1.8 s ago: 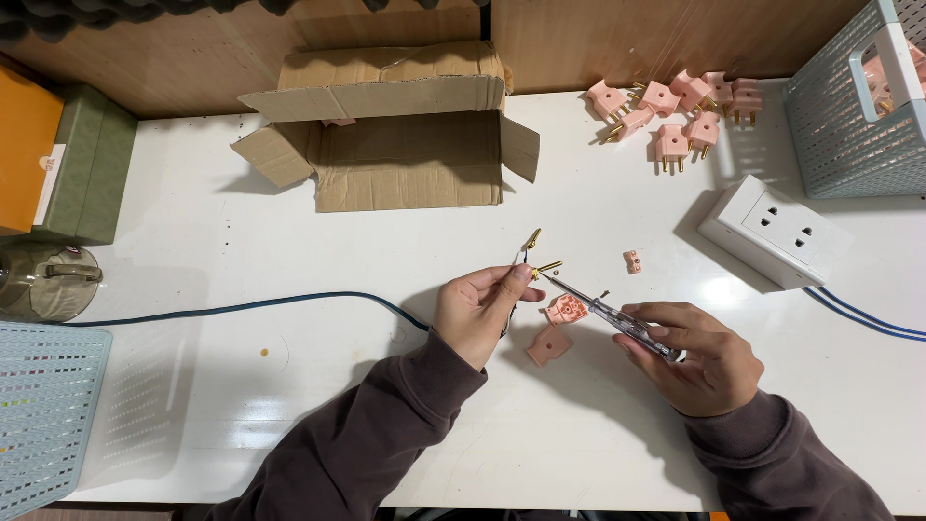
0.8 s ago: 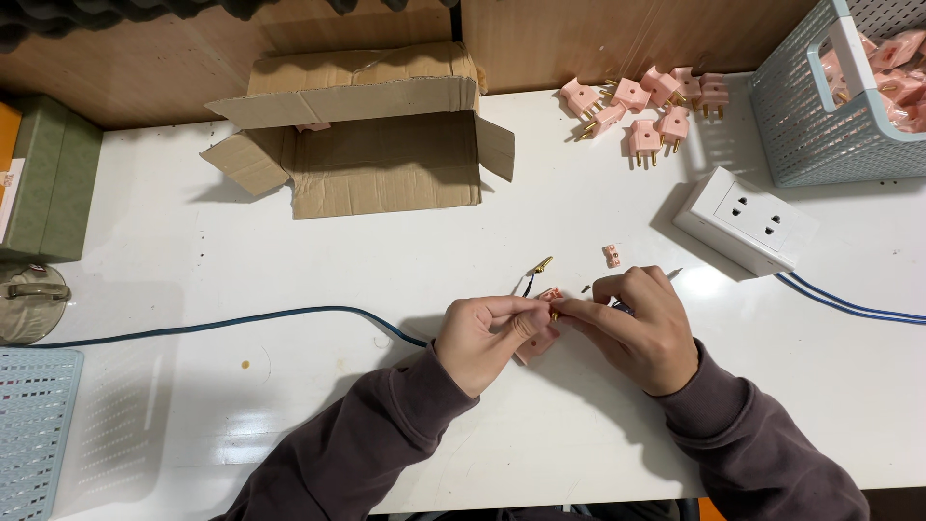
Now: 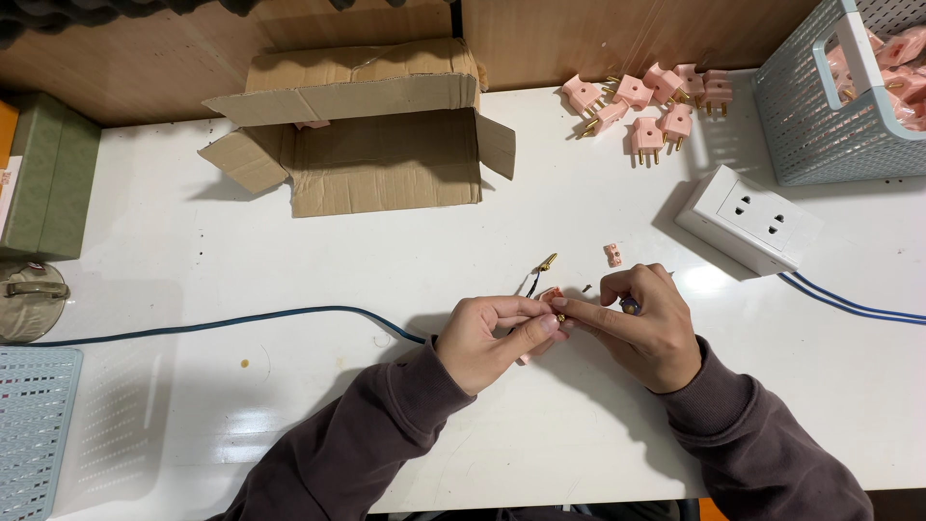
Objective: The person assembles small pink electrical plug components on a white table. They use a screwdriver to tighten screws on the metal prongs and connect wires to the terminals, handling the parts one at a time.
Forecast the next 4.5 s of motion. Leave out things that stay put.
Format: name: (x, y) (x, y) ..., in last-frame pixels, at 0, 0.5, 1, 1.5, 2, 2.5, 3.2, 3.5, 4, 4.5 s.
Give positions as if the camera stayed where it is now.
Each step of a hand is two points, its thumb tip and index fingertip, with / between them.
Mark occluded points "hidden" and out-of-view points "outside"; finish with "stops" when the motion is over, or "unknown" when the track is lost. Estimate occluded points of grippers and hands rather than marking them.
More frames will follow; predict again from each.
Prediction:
clear-handled screwdriver: (628, 304) (626, 302) (748, 222) (676, 284) (608, 300) (603, 294) (627, 267) (613, 282) (602, 290) (602, 293)
brass plug prong: (560, 318) (559, 316) (544, 273) (539, 249) (533, 255) (534, 257) (536, 260) stops
left hand: (556, 321)/(562, 322) (552, 317)/(558, 319) (522, 281)/(535, 285) (516, 263)/(526, 261) (510, 270)/(521, 269) (518, 273)/(524, 270) (515, 278)/(524, 277) (518, 278)/(524, 277) stops
right hand: (572, 309)/(564, 303) (571, 308)/(563, 301) (755, 225)/(781, 177) (686, 311)/(711, 295) (613, 323)/(643, 308) (613, 314)/(628, 303) (638, 285)/(677, 261) (627, 292)/(642, 265) (623, 296)/(622, 288) (613, 309)/(614, 290)

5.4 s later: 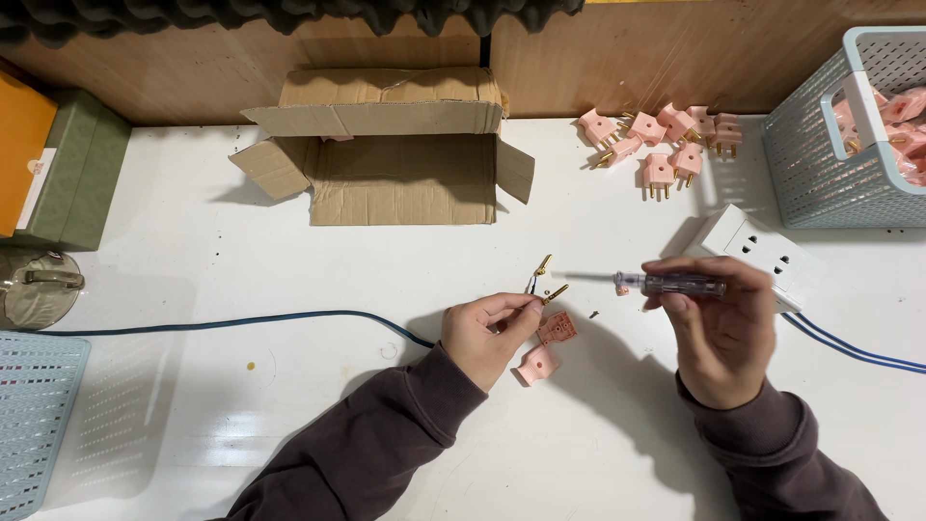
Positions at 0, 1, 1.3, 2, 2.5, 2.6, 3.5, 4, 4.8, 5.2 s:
clear-handled screwdriver: (648, 282) (630, 313) (625, 317) (612, 326) (613, 325) (614, 326) (619, 324) (625, 325) (622, 295) (622, 299)
brass plug prong: (556, 294) (562, 304) (564, 307) (563, 306) (565, 304) (565, 304) (568, 312) stops
left hand: (536, 310)/(542, 306) (543, 319)/(549, 316) (547, 318)/(550, 318) (544, 317)/(549, 316) (548, 316)/(552, 313) (550, 320)/(552, 313) (553, 323)/(546, 320) stops
right hand: (678, 297)/(705, 272) (652, 328)/(667, 301) (637, 330)/(677, 298) (627, 342)/(647, 333) (632, 339)/(653, 330) (628, 342)/(652, 334) (639, 339)/(657, 328) (647, 337)/(667, 326) (585, 314)/(579, 306) (585, 316)/(577, 310)

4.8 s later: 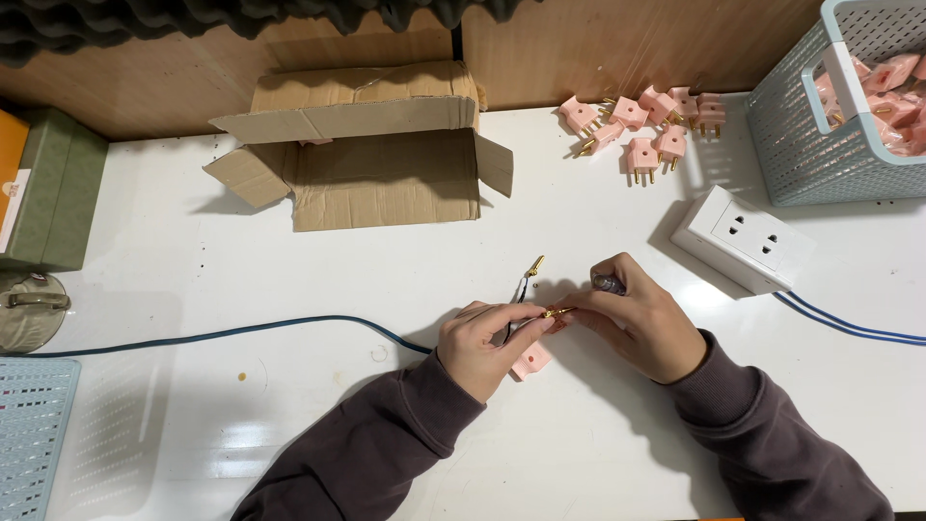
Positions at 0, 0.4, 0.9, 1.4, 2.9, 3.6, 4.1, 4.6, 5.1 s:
clear-handled screwdriver: (608, 285) (608, 289) (604, 293) (606, 293) (654, 289) (628, 302) (622, 307) stops
right hand: (572, 306)/(566, 299) (572, 308)/(564, 303) (570, 312)/(562, 307) (569, 315)/(567, 308) (671, 297)/(669, 264) (636, 311)/(629, 289) (630, 314)/(623, 294) (614, 333)/(646, 283) (652, 312)/(672, 279)

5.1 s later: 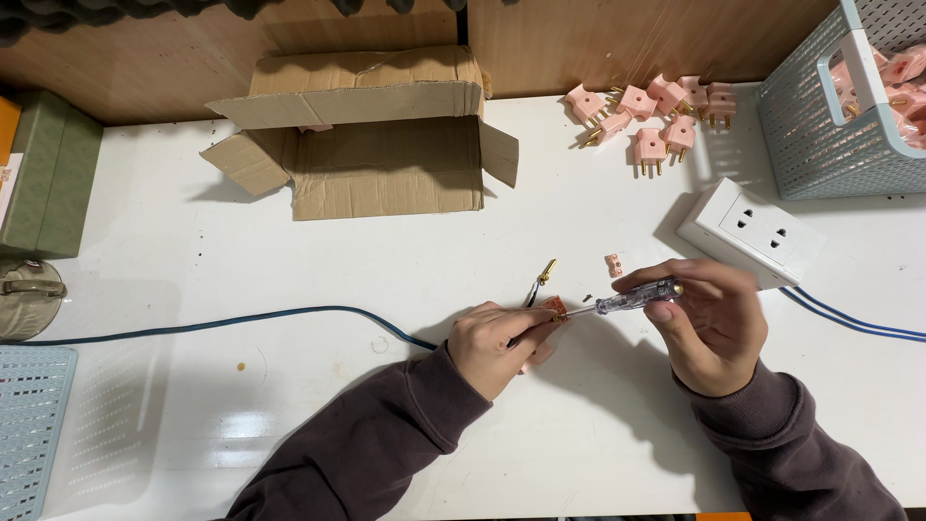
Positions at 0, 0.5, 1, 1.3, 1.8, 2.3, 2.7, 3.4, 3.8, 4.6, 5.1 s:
right hand: (659, 306)/(680, 273) (666, 309)/(676, 288) (670, 313)/(681, 292) (684, 307)/(661, 289) (684, 314)/(667, 298) (679, 317)/(660, 294) (687, 311)/(663, 290) (662, 318)/(681, 294) (671, 313)/(666, 292) (674, 313)/(654, 286) (660, 318)/(662, 298)

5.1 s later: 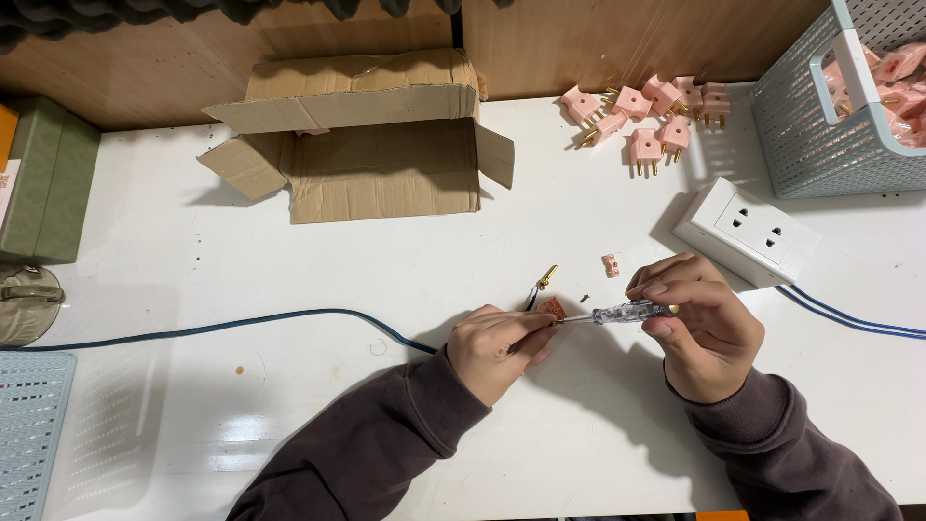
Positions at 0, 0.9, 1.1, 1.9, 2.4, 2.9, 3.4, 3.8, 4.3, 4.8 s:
clear-handled screwdriver: (619, 314) (621, 287) (621, 282) (608, 286) (609, 286) (605, 297) stops
blue cable with stripped wire ends: (271, 316) (272, 320) (273, 320) (270, 320) (266, 318) (271, 319) (285, 308) stops
right hand: (656, 318)/(657, 298) (575, 307)/(572, 302) (578, 305)/(572, 299) (580, 315)/(582, 309) (574, 317)/(579, 309) (574, 316)/(579, 312) (575, 314)/(580, 312) (577, 315)/(577, 314) (574, 309)/(591, 321) (575, 312)/(585, 317)

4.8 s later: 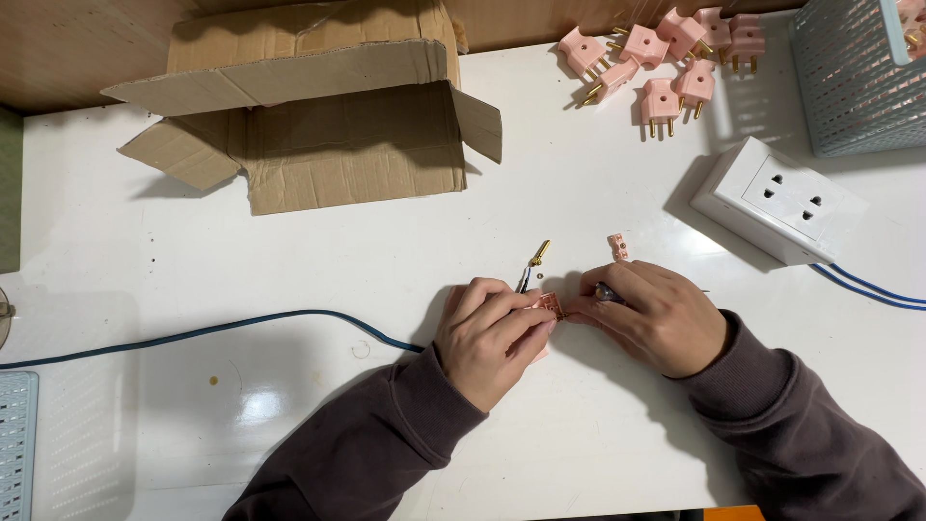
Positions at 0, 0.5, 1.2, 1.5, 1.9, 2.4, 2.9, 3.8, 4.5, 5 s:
clear-handled screwdriver: (608, 292) (627, 298) (636, 329) (630, 319) (635, 319) (611, 323) (618, 321) (611, 329) (603, 341) (611, 332)
brass plug prong: (560, 314) (563, 320) (569, 334) (566, 331) (572, 341) (560, 344) stops
pink plug housing half with inner slots: (544, 304) (553, 347) (553, 347) (553, 347) (545, 343) (547, 341) (544, 331) stops
left hand: (547, 317)/(548, 318) (552, 319)/(552, 315) (551, 325)/(557, 327) (557, 327)/(561, 325) (551, 362)/(559, 312) (547, 348)/(558, 328) (551, 338)/(546, 350) (554, 336)/(550, 336) (555, 339)/(550, 339) (551, 340)/(542, 350)
right hand: (578, 304)/(589, 310) (588, 310)/(588, 308) (581, 325)/(610, 329) (591, 319)/(594, 326) (594, 340)/(593, 337) (583, 339)/(586, 338) (581, 338)/(592, 340) (585, 342)/(579, 343) stops

